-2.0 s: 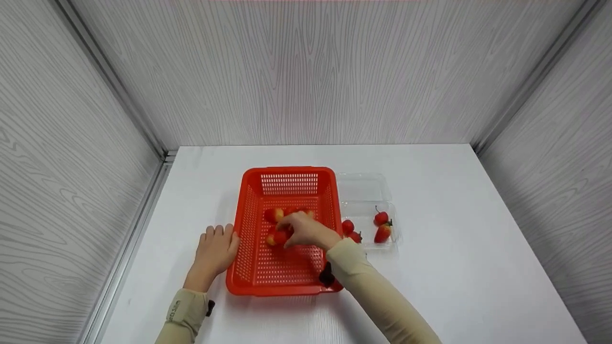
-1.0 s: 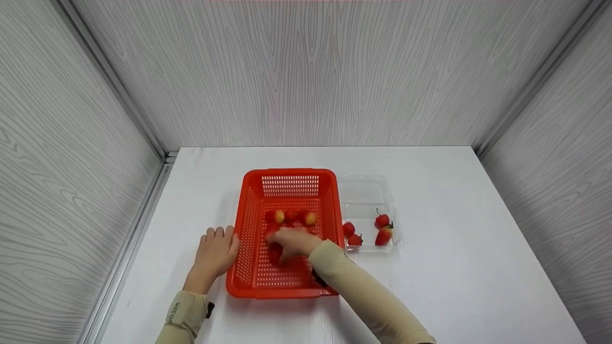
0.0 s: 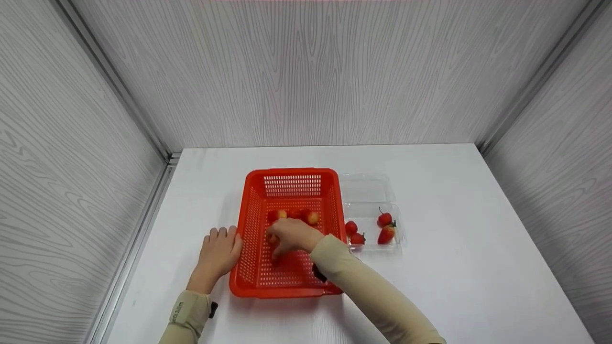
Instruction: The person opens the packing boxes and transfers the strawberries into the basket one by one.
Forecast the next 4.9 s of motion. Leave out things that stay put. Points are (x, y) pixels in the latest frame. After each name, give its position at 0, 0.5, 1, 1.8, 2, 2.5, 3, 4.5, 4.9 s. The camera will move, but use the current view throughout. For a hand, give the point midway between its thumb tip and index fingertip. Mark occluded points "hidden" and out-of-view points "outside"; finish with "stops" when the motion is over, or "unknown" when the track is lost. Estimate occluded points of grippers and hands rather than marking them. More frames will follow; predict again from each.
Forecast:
red strawberry with green leaves: (358, 239) (358, 239) (358, 239) (358, 239) (354, 239) (355, 239) (357, 235) (339, 219) (310, 236)
right hand: (265, 244) (279, 213) (321, 185) (349, 222) (348, 226) (350, 230) (353, 232) (331, 218) (304, 235)

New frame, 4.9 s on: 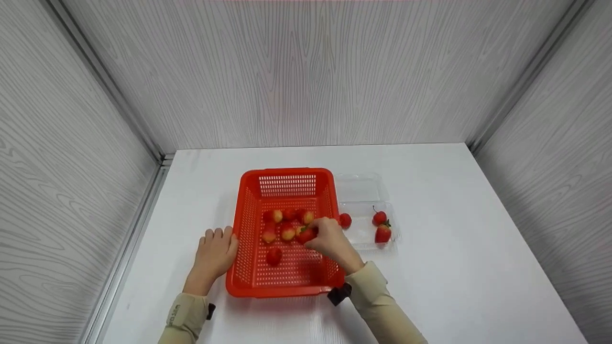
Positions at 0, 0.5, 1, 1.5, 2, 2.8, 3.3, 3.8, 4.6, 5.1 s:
red strawberry with green leaves: (307, 235) (294, 248) (290, 252) (290, 253) (292, 255) (305, 255) stops
right hand: (301, 235) (288, 247) (289, 249) (289, 251) (289, 248) (300, 225) (342, 195) (340, 214) (339, 219) (344, 211)

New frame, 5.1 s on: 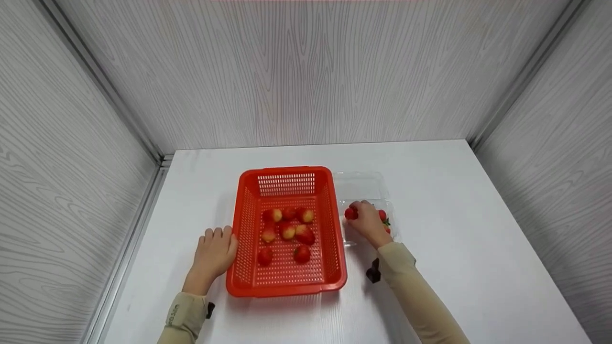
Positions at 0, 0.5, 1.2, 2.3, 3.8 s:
round red strawberry: (351, 214) (338, 198) (292, 226) (281, 257) (281, 259)
right hand: (343, 209) (330, 194) (284, 224) (278, 249) (296, 232)

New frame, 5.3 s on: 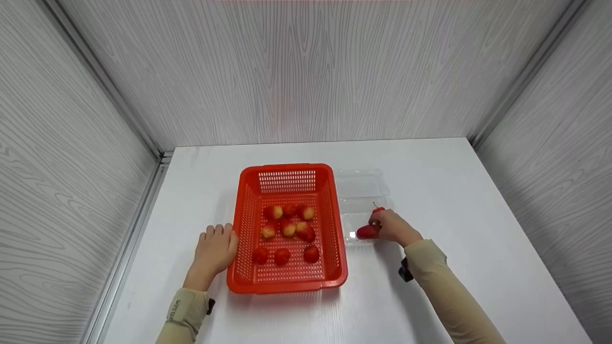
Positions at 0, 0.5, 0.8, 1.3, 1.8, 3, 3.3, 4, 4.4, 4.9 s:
large leafy red-yellow strawberry: (367, 231) (360, 229) (359, 227) (360, 217) (361, 206) (303, 229) (297, 239) (297, 256) stops
right hand: (364, 226) (356, 226) (354, 224) (356, 215) (357, 204) (301, 225) (294, 238) (295, 251) stops

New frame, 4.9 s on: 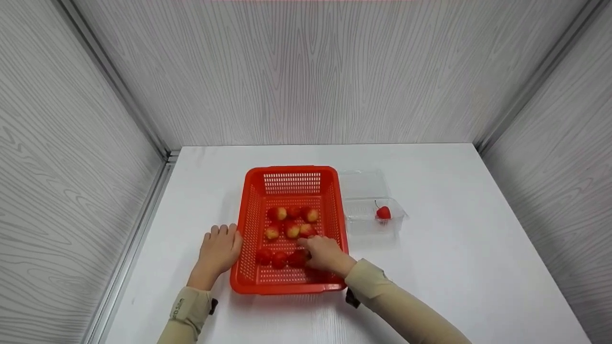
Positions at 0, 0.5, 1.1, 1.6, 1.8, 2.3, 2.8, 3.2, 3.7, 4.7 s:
small red strawberry with thin stem: (383, 212) (383, 212) (383, 212) (383, 212) (383, 212) (378, 216) (377, 222) (375, 220) (366, 203) (311, 226)
right hand: (297, 250) (298, 242) (322, 199) (369, 189) (374, 197) (372, 212) (373, 218) (370, 215) (360, 198) (302, 222)

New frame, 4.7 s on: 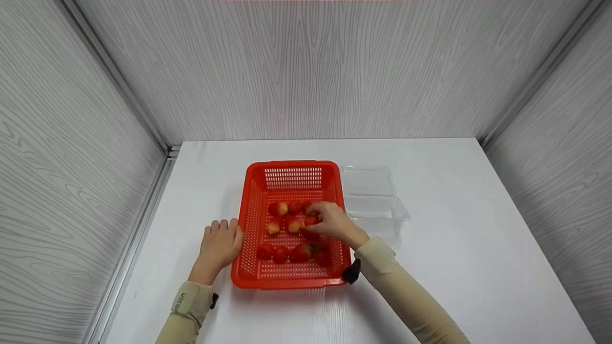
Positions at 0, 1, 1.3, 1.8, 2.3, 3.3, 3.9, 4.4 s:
small red strawberry with thin stem: (312, 221) (307, 232) hidden hidden hidden (305, 233) stops
large red-yellow strawberry: (309, 232) (304, 220) stops
right hand: (303, 217) (303, 231) (298, 228) (299, 225) (296, 220) (366, 188) (375, 221) (375, 220)

